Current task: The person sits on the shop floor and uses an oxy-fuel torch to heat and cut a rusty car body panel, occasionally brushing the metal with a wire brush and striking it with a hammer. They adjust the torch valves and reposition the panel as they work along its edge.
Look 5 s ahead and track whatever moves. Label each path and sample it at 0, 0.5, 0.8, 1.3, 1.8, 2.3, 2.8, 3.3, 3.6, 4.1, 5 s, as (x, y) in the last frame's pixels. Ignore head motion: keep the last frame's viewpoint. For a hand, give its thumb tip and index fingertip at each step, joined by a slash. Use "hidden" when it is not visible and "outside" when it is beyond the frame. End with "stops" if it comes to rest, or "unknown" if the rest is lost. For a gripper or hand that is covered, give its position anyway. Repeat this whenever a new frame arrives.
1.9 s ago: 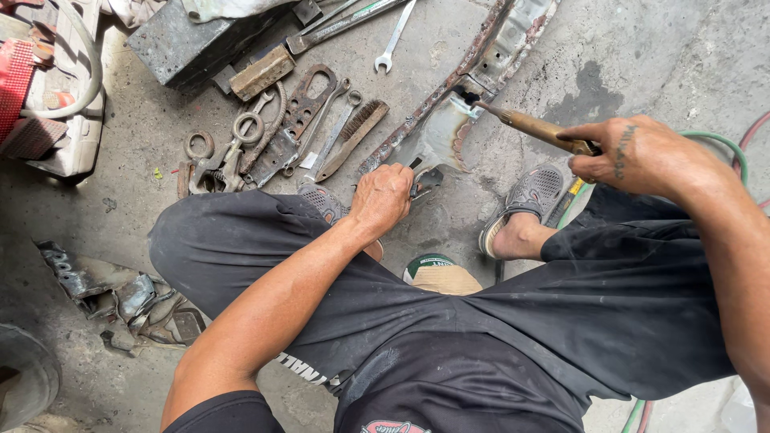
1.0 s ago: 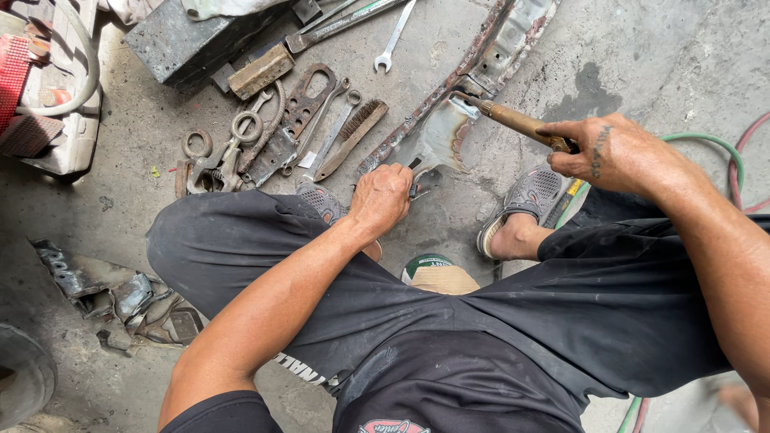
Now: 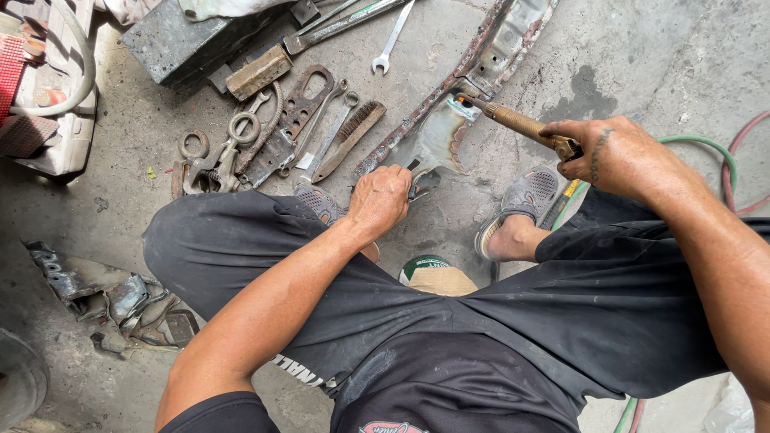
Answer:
brass oxy-fuel torch: (521, 124) (537, 132) (529, 127) (534, 129) (545, 128) (533, 113) (540, 110) (522, 117) (519, 122) (518, 107) (511, 103)
long curved rusty car body panel: (464, 91) (461, 90) (461, 89) (462, 90) (462, 91) (461, 89) (463, 86) (461, 87) (456, 87) (449, 88) (446, 87)
right hand: (562, 175)/(545, 129) (582, 184)/(569, 136) (565, 176)/(557, 132) (559, 167)/(562, 137) (571, 166)/(569, 135) (556, 157)/(559, 124) (560, 154)/(566, 121) (553, 157)/(555, 126) (552, 159)/(552, 130) (552, 149)/(553, 117) (545, 142)/(549, 112)

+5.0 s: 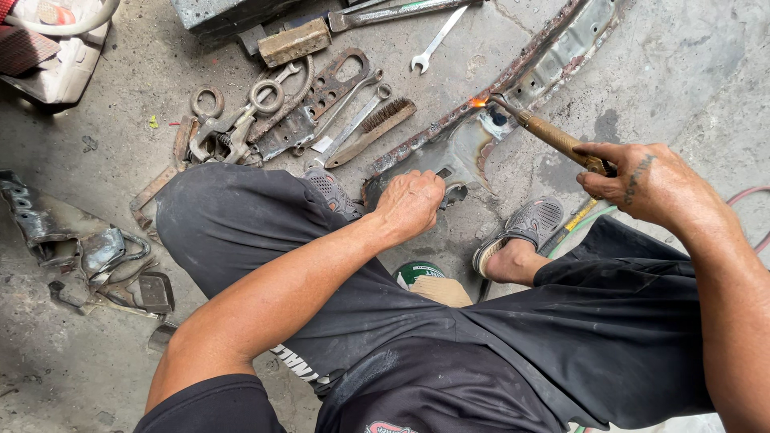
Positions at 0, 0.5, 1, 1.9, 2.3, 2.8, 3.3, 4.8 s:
brass oxy-fuel torch: (553, 136) (547, 138) (564, 127) (576, 134) (579, 133) (581, 133) (575, 130) (569, 145)
long curved rusty car body panel: (492, 106) (493, 105) (533, 76) (570, 62) (579, 58) (577, 61) (574, 60) (533, 94)
left hand: (429, 202)/(430, 193) (428, 199)/(429, 194) (421, 195)/(424, 189) (420, 189)/(423, 180) (422, 189)/(422, 180) (422, 187)/(422, 179) (423, 188)/(420, 179) (420, 196)/(419, 187)
right hand: (580, 182)/(587, 153) (569, 179)/(569, 150) (583, 171)/(582, 140) (590, 177)/(586, 142) (591, 176)/(587, 145) (594, 173)/(589, 144) (598, 173)/(587, 145) (590, 188)/(589, 154)

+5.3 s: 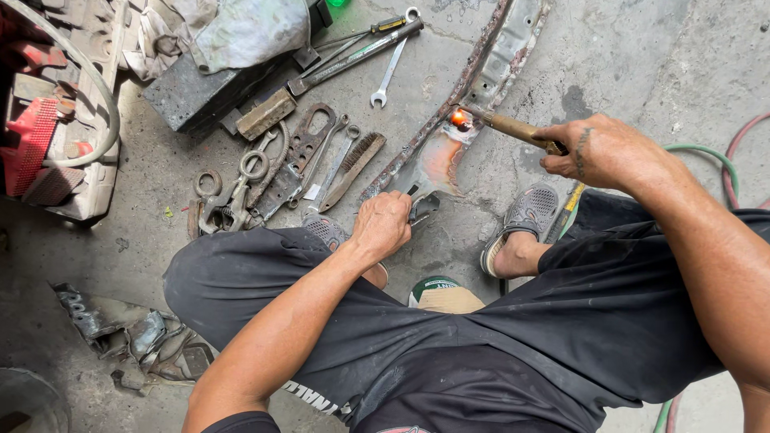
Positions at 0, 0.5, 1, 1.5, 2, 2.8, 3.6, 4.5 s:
brass oxy-fuel torch: (515, 127) (523, 131) (532, 136) (520, 128) (529, 133) (525, 128) (522, 124) (514, 131)
long curved rusty car body panel: (467, 106) (461, 109) (464, 110) (464, 109) (476, 100) (485, 77) (485, 83) (464, 113)
right hand: (545, 166)/(534, 136) (552, 169)/(546, 140) (561, 170)/(553, 141) (547, 169)/(541, 138) (557, 170)/(549, 141) (554, 166)/(544, 135) (552, 164)/(542, 133) (544, 172)/(537, 141)

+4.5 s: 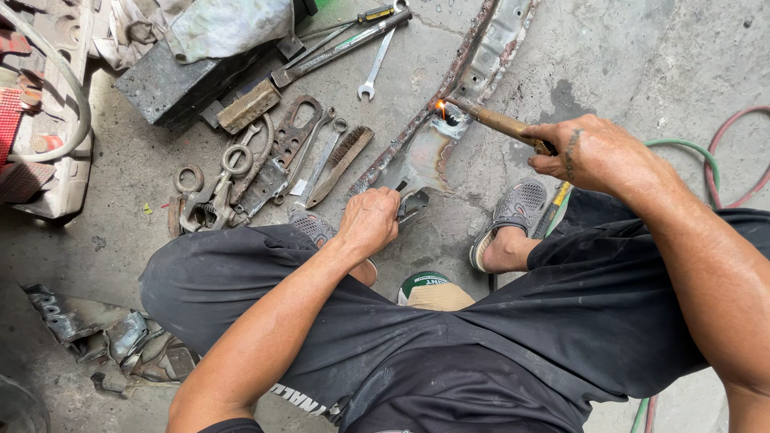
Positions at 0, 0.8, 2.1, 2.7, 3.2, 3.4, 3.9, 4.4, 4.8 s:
brass oxy-fuel torch: (503, 125) (510, 126) (496, 142) (500, 144) (513, 126) (519, 125) (511, 128) stops
long curved rusty car body panel: (452, 106) (450, 109) (440, 113) stops
left hand: (391, 213)/(389, 209) (391, 214)/(390, 210) (397, 221)/(393, 209) (390, 219)/(397, 206) (406, 224)/(396, 211) (408, 222)/(395, 209) (409, 230)/(392, 209) (390, 217)/(393, 207) (390, 217)/(393, 203)
right hand: (534, 167)/(526, 136) (538, 168)/(532, 137) (533, 176)/(529, 145) (548, 178)/(543, 147) (548, 167)/(552, 136) (547, 164)/(551, 130) (542, 167)/(542, 137) stops

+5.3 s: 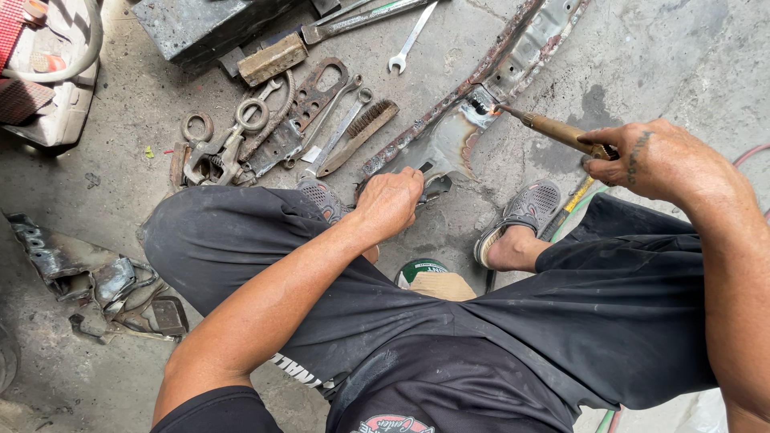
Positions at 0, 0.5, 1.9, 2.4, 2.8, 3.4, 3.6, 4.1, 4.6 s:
brass oxy-fuel torch: (557, 130) (563, 131) (618, 125) (628, 131) (619, 129) (585, 128) (579, 125) (586, 126) (575, 127)
long curved rusty car body panel: (478, 99) (477, 97) (387, 109) (366, 99) (381, 94) stops
left hand: (406, 196)/(413, 179) (406, 196)/(412, 182) (281, 116)/(266, 114) (255, 100)/(238, 93) (259, 91)/(246, 91) (262, 86)/(247, 86) (259, 86)/(250, 89) (259, 87)/(239, 82) (260, 89)/(243, 87)
right hand: (588, 169)/(586, 140) (599, 170)/(593, 139) (631, 183)/(626, 139) (639, 188)/(636, 149) (634, 188)/(630, 150) (607, 186)/(609, 144) (609, 187)/(607, 143) (615, 187)/(609, 144) (604, 187)/(599, 143)

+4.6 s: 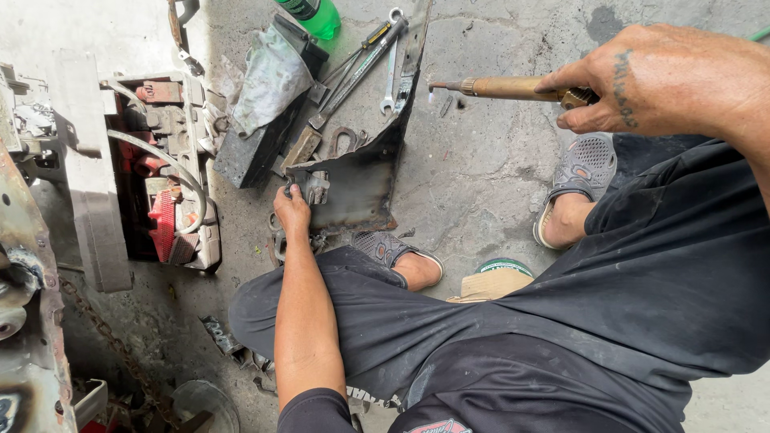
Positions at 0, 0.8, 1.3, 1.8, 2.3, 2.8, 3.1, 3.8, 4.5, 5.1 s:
brass oxy-fuel torch: (508, 88) (500, 86) (477, 102) (470, 109) (485, 108) (522, 103) (522, 105) (489, 103) (500, 104) (496, 107)
long curved rusty car body panel: (387, 136) (388, 136) (386, 142) (386, 142) (393, 137) (444, 108) (438, 110) (430, 117) stops
left hand: (294, 178)/(286, 181) (294, 181)/(283, 182) (296, 180)/(288, 181) (298, 181)/(289, 181) (310, 186)/(305, 185) (401, 209)/(399, 206) (413, 208)/(409, 206) (429, 202)/(426, 192) (440, 205)/(436, 193) (441, 206)/(435, 192)
right hand: (566, 127)/(548, 87) (552, 132)/(535, 90) (531, 144)/(512, 100) (532, 146)/(511, 104) (545, 140)/(527, 98) (584, 135)/(573, 94) (576, 136)/(569, 94) (533, 126)/(535, 91) (557, 125)/(554, 87) (546, 126)/(545, 89)

